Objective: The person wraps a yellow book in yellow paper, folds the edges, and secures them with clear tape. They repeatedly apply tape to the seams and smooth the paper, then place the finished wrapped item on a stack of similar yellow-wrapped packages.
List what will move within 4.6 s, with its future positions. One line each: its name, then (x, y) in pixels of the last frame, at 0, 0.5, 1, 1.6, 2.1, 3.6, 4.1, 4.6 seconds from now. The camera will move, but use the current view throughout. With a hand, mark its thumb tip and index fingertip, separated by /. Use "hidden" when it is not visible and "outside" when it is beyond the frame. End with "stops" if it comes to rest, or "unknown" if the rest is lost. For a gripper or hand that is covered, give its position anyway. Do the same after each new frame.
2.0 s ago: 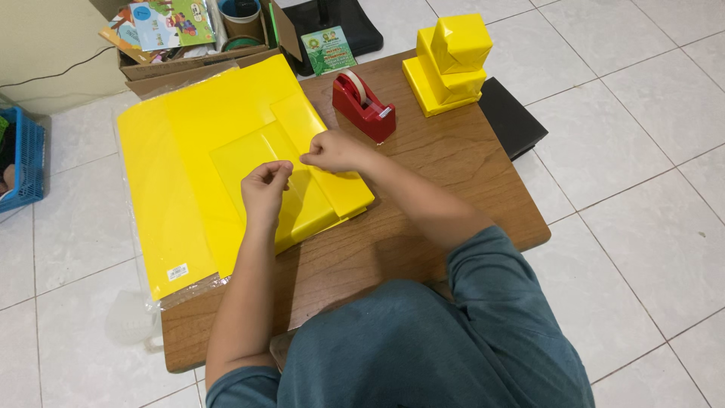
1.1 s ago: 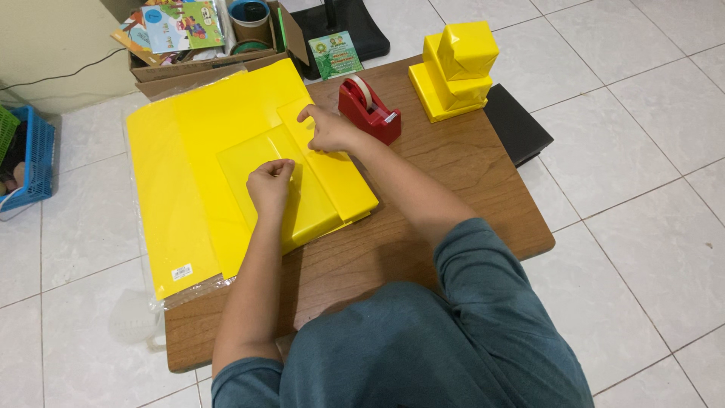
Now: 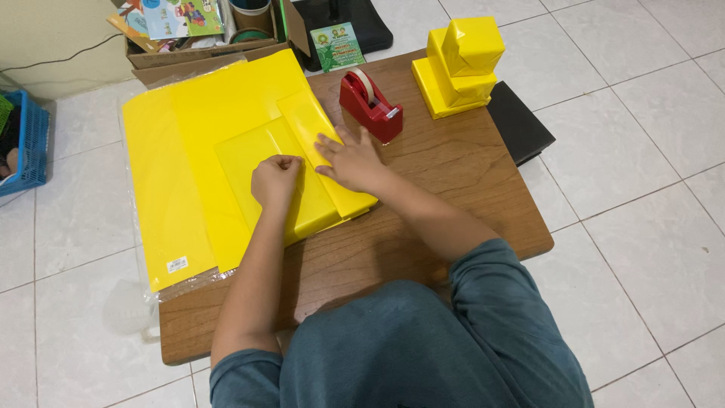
left hand: (298, 159)/(294, 163) (299, 159)/(294, 165) (301, 158)/(298, 161) (302, 159)/(298, 160) (305, 162)/(274, 142) (296, 164)/(281, 149) (295, 172)/(279, 150) (329, 174)/(304, 159)
right hand: (320, 171)/(320, 146) (315, 171)/(314, 140) (316, 171)/(315, 141) (315, 172)/(314, 141) (315, 171)/(313, 141) (303, 179)/(298, 145) (344, 228)/(335, 195) (343, 163)/(338, 142)

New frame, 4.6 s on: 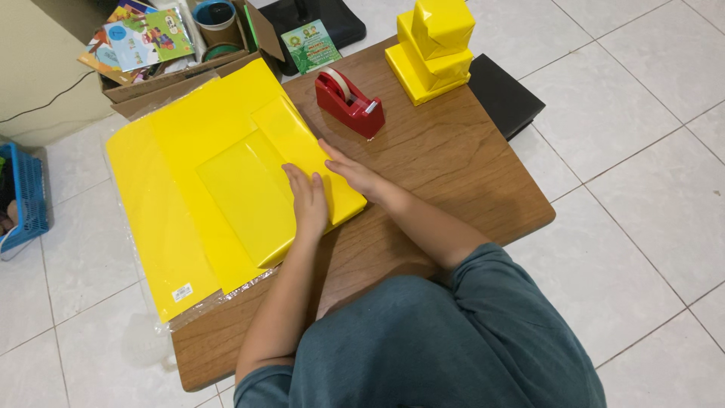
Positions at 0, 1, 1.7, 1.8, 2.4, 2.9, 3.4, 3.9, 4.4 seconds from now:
large yellow wrapped box: (261, 196) (266, 192) (286, 178) (284, 179) (281, 176) (278, 169) stops
long narrow yellow wrapped box: (309, 158) (326, 129) stops
flat square yellow package: (413, 83) (413, 83) (413, 83) (413, 83) (404, 121) (414, 140) (441, 133) (434, 129) (431, 133)
stack of small yellow packages: (437, 40) (437, 40) (437, 40) (437, 34) (424, 78) (436, 99) (526, 156) (525, 159) (526, 164)
left hand: (316, 176)/(290, 164) (258, 214)/(229, 198) (278, 209)/(254, 190) (276, 211)/(253, 193) (275, 207)/(251, 191) (268, 205)/(238, 191) (413, 210)/(413, 181) (441, 170)/(437, 141) (407, 178)/(392, 149)
right hand: (328, 163)/(321, 142) (372, 126)/(385, 102) (429, 75)/(458, 49) (421, 77)/(472, 44) (416, 129)/(460, 83) (421, 153)/(463, 106) (498, 196)/(558, 173) (492, 202)/(554, 184) (439, 151)/(481, 113)

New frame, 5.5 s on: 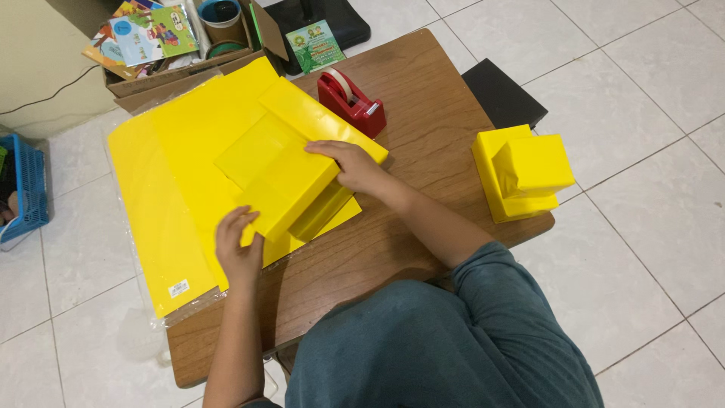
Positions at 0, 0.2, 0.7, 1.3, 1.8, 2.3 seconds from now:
long narrow yellow wrapped box: (322, 121) (312, 122) (318, 125) (322, 132) (314, 135) (318, 131)
left hand: (258, 230)/(255, 214) (267, 235)/(274, 219) (286, 213)/(243, 191) (256, 212)/(236, 196) stops
right hand: (333, 169)/(306, 148) (358, 156)/(331, 149) (354, 150)/(357, 123) (352, 163)/(354, 133) (347, 167)/(349, 138) (378, 99)/(379, 89)

